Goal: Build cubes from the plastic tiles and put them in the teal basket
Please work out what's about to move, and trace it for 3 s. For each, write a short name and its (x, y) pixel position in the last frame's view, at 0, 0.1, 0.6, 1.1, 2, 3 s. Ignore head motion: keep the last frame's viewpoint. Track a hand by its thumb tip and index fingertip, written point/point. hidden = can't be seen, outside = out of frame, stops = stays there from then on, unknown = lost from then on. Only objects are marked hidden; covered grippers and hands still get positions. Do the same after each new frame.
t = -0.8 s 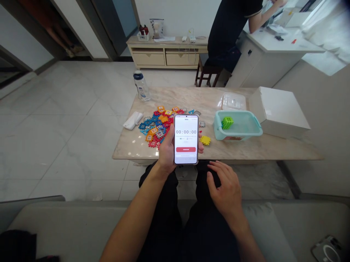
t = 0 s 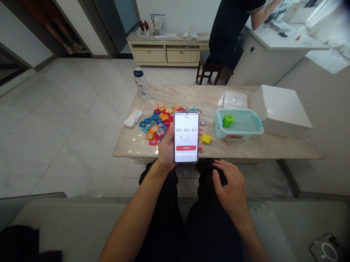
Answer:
pink smartphone: (186, 137) (186, 137) (185, 137) (181, 137) (173, 135) (148, 100)
right hand: (215, 171)/(212, 166) (215, 171)/(212, 166) (215, 171)/(213, 166) (216, 171)/(213, 166) (176, 152)/(178, 138) (147, 105)/(146, 106)

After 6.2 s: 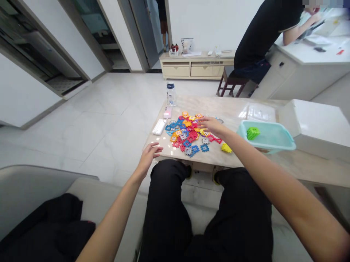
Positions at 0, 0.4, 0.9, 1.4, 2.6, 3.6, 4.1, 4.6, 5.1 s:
stack of yellow tiles: (226, 148) (226, 148) (226, 148) (225, 146) hidden (222, 132) (222, 137) (221, 137) (220, 139)
left hand: (158, 147)/(160, 145) (179, 172)/(176, 162) (175, 164)/(173, 158) (179, 164)/(177, 159) (180, 172)/(179, 163) (224, 125)/(226, 131) (227, 134)/(225, 134) (231, 137)/(227, 139) (231, 137)/(226, 141)
right hand: (198, 127)/(197, 122) (221, 141)/(217, 136) (230, 125)/(225, 122) (227, 154)/(226, 143) unknown

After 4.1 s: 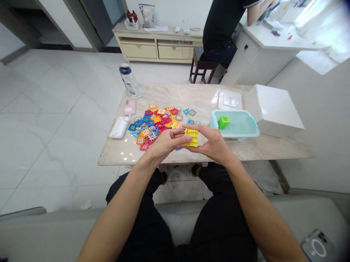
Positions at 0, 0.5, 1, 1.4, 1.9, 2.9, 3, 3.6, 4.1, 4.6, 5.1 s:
left hand: (194, 140)/(194, 136) (200, 142)/(197, 141) (199, 143)/(196, 144) (199, 142)/(197, 142) (197, 138)/(197, 140) (196, 142)/(196, 141) (195, 141)/(196, 141) (196, 142)/(196, 142) (197, 142)/(195, 141) (199, 145)/(195, 143) (197, 141)/(196, 140)
right hand: (185, 146)/(182, 127) (184, 147)/(180, 128) (183, 151)/(179, 129) (184, 149)/(181, 130) (182, 156)/(182, 125) (184, 152)/(180, 132) (183, 153)/(180, 132) (183, 155)/(181, 129) (182, 153)/(180, 133) (182, 151)/(180, 132) (186, 154)/(184, 129)

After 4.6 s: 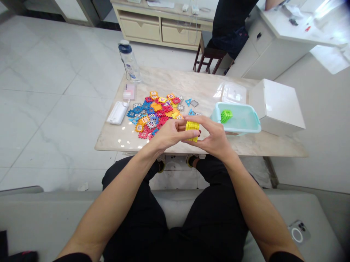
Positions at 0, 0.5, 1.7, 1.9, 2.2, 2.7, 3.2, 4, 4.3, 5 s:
stack of yellow tiles: (192, 131) (191, 129) (198, 132) (197, 137) (194, 141) stops
single yellow tile: hidden hidden hidden hidden hidden hidden (179, 117) (177, 115) (176, 115) (193, 128)
left hand: (202, 134)/(197, 133) (200, 130)/(198, 130) (162, 101)/(162, 105) (159, 106)/(159, 107) (160, 107)/(161, 108) (154, 105)/(153, 106) (156, 111)/(156, 113) (174, 118)/(178, 115) (173, 119)/(175, 114) (189, 133)/(197, 120)
right hand: (183, 140)/(183, 120) (187, 144)/(187, 117) (193, 139)/(193, 127) (195, 142)/(195, 134) (193, 146)/(194, 139) (191, 148)/(194, 138) (196, 129)/(197, 126) (197, 131)/(197, 127) (196, 130)/(195, 126) (193, 135)/(192, 121)

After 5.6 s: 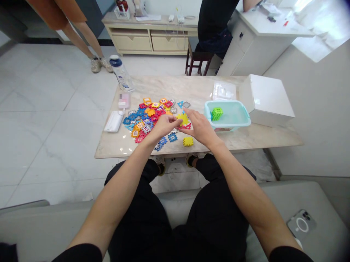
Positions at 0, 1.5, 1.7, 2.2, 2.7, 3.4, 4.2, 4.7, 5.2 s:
stack of yellow tiles: (188, 141) (188, 141) (188, 141) (187, 142) (189, 125) (189, 128) (190, 131) (186, 131) (187, 130)
left hand: (185, 121)/(180, 127) (172, 121)/(172, 121) (171, 121)/(172, 121) (171, 120)/(172, 122) (180, 131)/(179, 118) (196, 138)/(195, 121) stops
right hand: (182, 127)/(181, 112) (190, 148)/(189, 137) (190, 147)/(189, 139) (190, 147)/(187, 142) (185, 131)/(188, 130) (186, 127)/(184, 128) (181, 133)/(180, 129) (187, 124)/(182, 127) (179, 132)/(177, 127)

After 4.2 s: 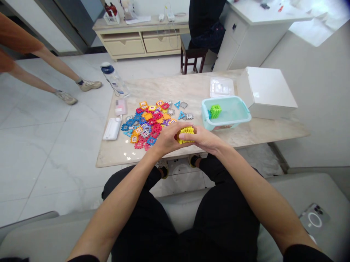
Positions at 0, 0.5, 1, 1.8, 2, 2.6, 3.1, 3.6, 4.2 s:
stack of yellow tiles: (186, 135) (183, 135) (184, 134) (186, 135) (185, 136) (186, 135) (181, 132) (179, 133) (178, 124)
left hand: (195, 143)/(193, 126) (193, 146)/(190, 125) (193, 143)/(193, 125) (189, 143)/(192, 126) (188, 141)/(192, 128) (190, 144)/(192, 127) (187, 141)/(186, 125) (186, 142)/(186, 122) (174, 124)/(174, 125)
right hand: (177, 138)/(176, 133) (182, 128)/(179, 131) (175, 137)/(174, 132) (176, 138)/(175, 133) (176, 138)/(174, 133) (179, 128)/(176, 131) (179, 137)/(176, 133) (173, 136)/(171, 134) (172, 131)/(174, 123)

